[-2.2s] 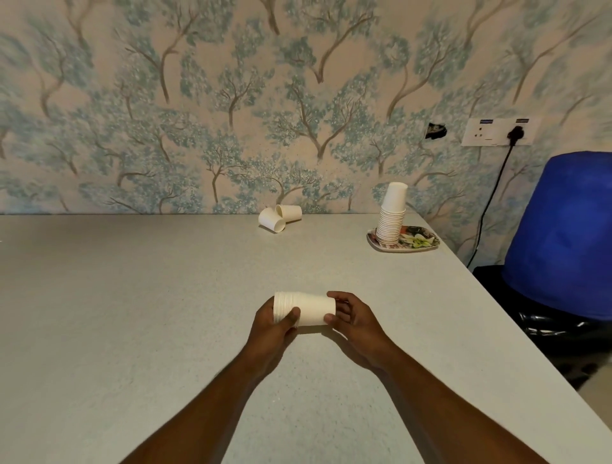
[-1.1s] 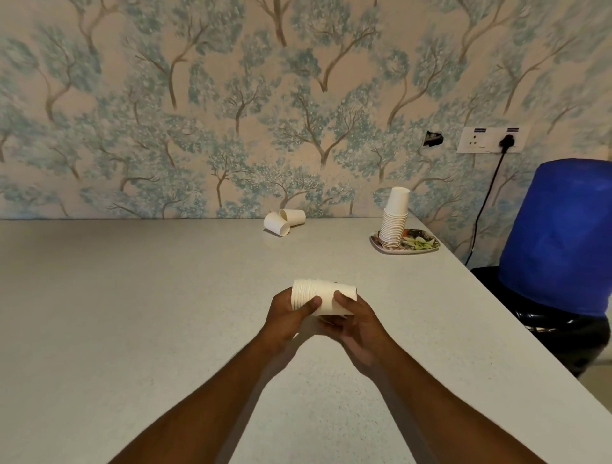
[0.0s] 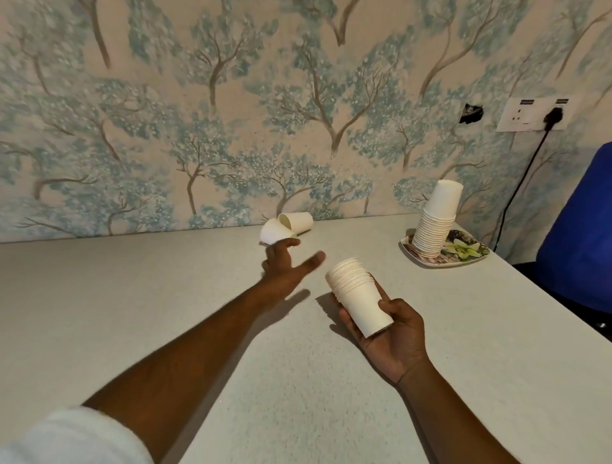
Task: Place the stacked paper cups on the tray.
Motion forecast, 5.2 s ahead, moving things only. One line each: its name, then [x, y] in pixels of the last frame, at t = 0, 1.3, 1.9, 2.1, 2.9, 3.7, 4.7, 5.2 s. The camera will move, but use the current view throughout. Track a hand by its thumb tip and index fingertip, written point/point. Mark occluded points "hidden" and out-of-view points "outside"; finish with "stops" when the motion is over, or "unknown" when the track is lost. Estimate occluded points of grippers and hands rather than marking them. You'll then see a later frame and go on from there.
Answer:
stack of white paper cups: [360, 298] [381, 389] [437, 379] [451, 334] [424, 288] [470, 366] outside outside
white paper cup: [275, 232] [340, 318] hidden hidden hidden hidden hidden hidden
white paper cup: [297, 223] [297, 223] [297, 223] [297, 223] [301, 222] [374, 297] hidden hidden
left hand: [326, 254]/[301, 242] [329, 336]/[341, 342] [352, 313]/[362, 311] [333, 287]/[339, 286] [306, 221]/[291, 221] [368, 296]/[366, 287] outside/[439, 400] [479, 424]/[472, 419]
right hand: [373, 305]/[355, 277] [392, 384]/[369, 341] [447, 371]/[409, 335] [463, 327]/[424, 299] [429, 290]/[413, 272] [471, 355]/[440, 325] [564, 427]/[485, 399] [611, 461]/[482, 397]

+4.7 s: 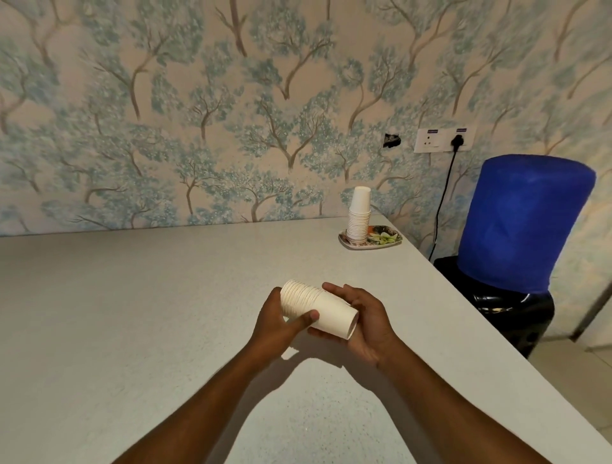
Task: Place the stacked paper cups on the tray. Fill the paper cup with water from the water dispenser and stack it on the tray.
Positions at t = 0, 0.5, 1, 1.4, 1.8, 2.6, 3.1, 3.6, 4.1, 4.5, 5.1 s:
stack of white paper cups: [319, 309] [319, 305] [358, 286] [395, 275] [407, 266] [389, 221] [382, 221] stops
left hand: [318, 311]/[295, 290] [304, 293]/[318, 305] [377, 286]/[357, 271] [406, 271]/[395, 270] [403, 268]/[397, 262] [373, 280]/[352, 261] [373, 280]/[353, 260] [373, 279]/[353, 260] [374, 279]/[352, 261] [392, 279]/[367, 266] [532, 313]/[501, 294]
right hand: [337, 289]/[321, 291] [336, 289]/[317, 289] [378, 258]/[356, 282] [404, 290]/[405, 267] [409, 278]/[413, 260] [378, 229]/[398, 221] [371, 232]/[390, 221] [370, 230]/[389, 224] [386, 251]/[399, 235] [412, 270]/[415, 255] [525, 308]/[519, 295]

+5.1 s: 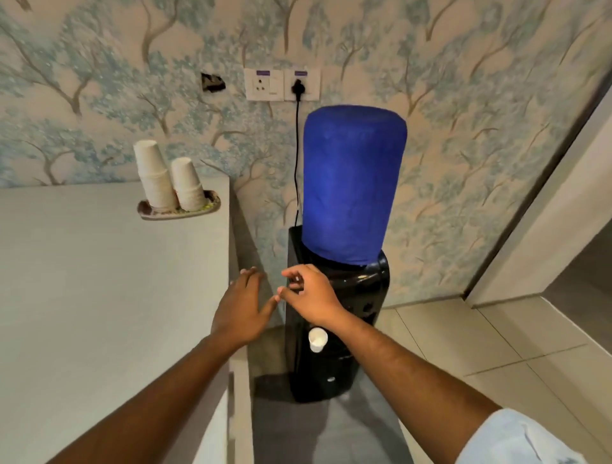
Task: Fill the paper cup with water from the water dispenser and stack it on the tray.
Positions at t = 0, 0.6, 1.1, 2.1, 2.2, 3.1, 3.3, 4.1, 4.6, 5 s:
white paper cup: [318, 339] [318, 339] [318, 339] [320, 338] [319, 338] [340, 326] [347, 310] [338, 288] [299, 264] [253, 243]
white paper cup: [354, 336] [354, 336] [354, 336] [355, 337] [354, 336] [364, 316] [368, 301] [348, 282] hidden hidden
left hand: [278, 296]/[263, 274] [338, 354]/[324, 346] [330, 366]/[319, 361] [321, 351]/[319, 343] [321, 351]/[318, 347] [349, 335]/[326, 315] [357, 322]/[336, 299] [349, 301]/[333, 268] [316, 278]/[299, 242] [266, 254]/[238, 226]
right hand: [277, 290]/[282, 275] [352, 337]/[354, 325] [367, 353]/[371, 345] [353, 342]/[357, 326] [353, 341]/[358, 329] [360, 322]/[366, 305] [361, 309]/[363, 283] [347, 303]/[330, 261] [307, 282]/[296, 239] [250, 251]/[253, 230]

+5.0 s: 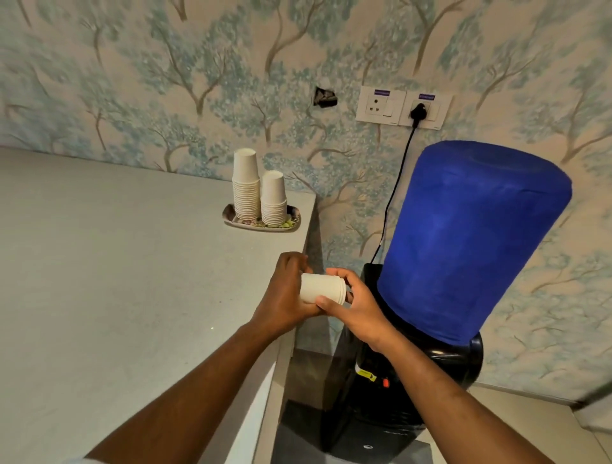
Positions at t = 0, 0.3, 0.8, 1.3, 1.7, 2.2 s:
white paper cup: [321, 289] [310, 277] [298, 203] [278, 158] [272, 175] [273, 183]
left hand: [332, 306]/[310, 263] [317, 295]/[308, 242] [255, 258]/[233, 238] stops
right hand: [316, 299]/[326, 272] [298, 290]/[308, 271] [283, 207]/[300, 203] [263, 164]/[284, 155] [257, 184]/[278, 173] [259, 193]/[279, 182]

